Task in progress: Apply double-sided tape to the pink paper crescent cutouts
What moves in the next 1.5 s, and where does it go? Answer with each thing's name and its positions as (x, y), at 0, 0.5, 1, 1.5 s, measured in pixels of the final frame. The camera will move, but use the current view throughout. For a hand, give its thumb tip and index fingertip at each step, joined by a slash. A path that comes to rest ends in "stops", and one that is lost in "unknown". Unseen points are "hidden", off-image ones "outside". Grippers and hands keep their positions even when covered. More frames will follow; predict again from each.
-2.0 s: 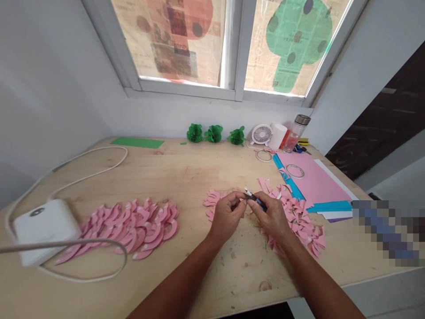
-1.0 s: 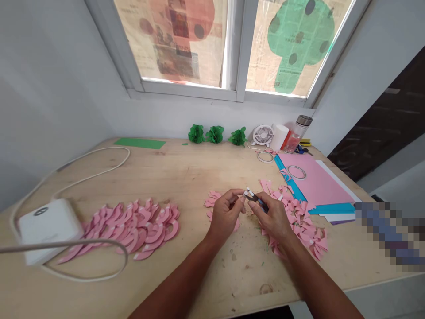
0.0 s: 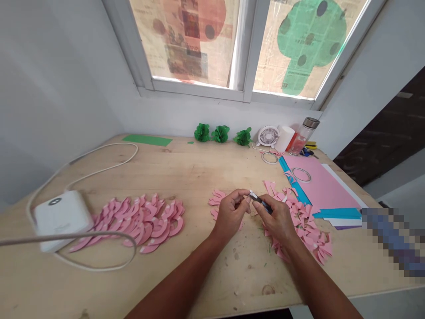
small dark-handled scissors: (261, 202) (261, 201) (263, 201) (290, 190)
pink paper crescent cutout: (246, 205) (247, 204) (248, 204) (256, 202)
white double-sided tape strip: (252, 196) (253, 196) (254, 196) (281, 207)
left hand: (252, 199)/(252, 196) (252, 198)/(253, 196) (252, 200)/(254, 196) (258, 207)/(260, 196)
right hand: (254, 204)/(255, 208) (255, 203)/(255, 208) (258, 201)/(257, 203) (284, 190)/(282, 193)

